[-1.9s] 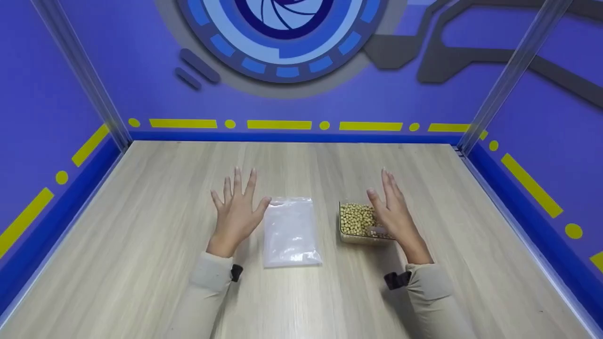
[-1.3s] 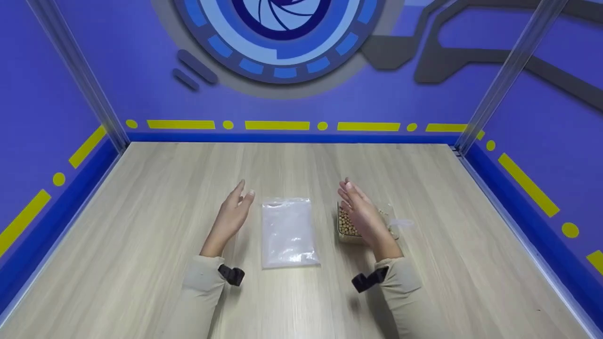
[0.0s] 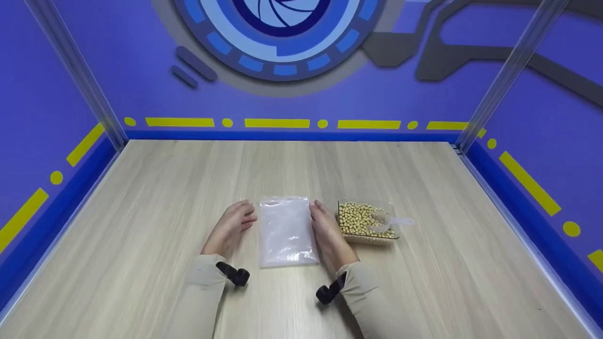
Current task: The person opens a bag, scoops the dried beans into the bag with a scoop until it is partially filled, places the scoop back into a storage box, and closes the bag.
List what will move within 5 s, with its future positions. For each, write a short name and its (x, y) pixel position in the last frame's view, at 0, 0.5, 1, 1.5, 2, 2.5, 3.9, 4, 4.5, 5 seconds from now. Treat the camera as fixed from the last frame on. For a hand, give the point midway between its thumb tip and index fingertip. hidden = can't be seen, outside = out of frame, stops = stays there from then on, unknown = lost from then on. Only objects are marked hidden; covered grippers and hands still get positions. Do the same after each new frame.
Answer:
left hand: (253, 208) (258, 208) (260, 208) (261, 206) (270, 196) (275, 191) (292, 195) (291, 194) (303, 203) (314, 213)

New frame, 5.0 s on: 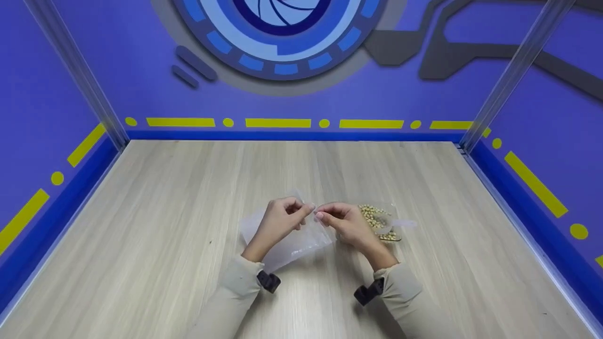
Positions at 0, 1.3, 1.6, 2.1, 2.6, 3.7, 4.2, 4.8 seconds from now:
left hand: (315, 215) (317, 217) (315, 219) (316, 220) (316, 222) (316, 224) (314, 228) (313, 234)

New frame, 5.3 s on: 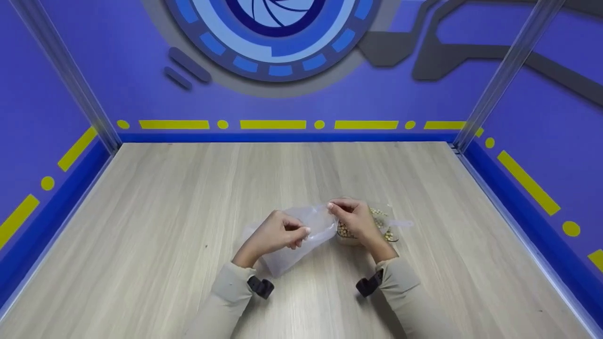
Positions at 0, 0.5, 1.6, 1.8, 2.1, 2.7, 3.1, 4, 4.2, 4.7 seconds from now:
left hand: (309, 240) (305, 236) (306, 211) (308, 213) (311, 218) (313, 219) (312, 220) stops
right hand: (331, 209) (333, 210) (329, 212) (326, 212) (326, 212) (326, 211) (329, 212) (365, 208) (375, 212) (391, 226)

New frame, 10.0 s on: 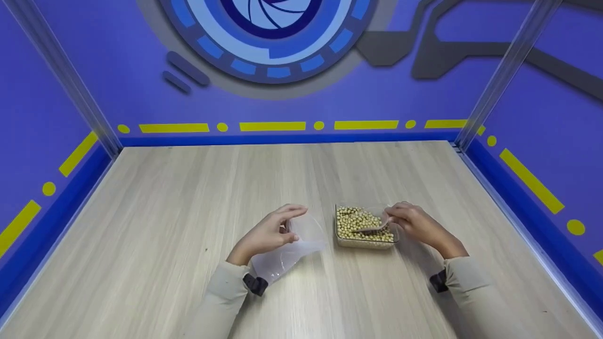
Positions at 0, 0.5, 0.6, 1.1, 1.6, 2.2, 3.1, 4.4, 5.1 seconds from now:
translucent plastic scoop: (370, 222) (369, 222) (370, 222) (369, 221) (367, 218) (366, 218) (365, 214) (341, 214) (336, 216)
right hand: (390, 219) (391, 218) (391, 218) (391, 218) (390, 218) (391, 218) (392, 216) (365, 213) (361, 214)

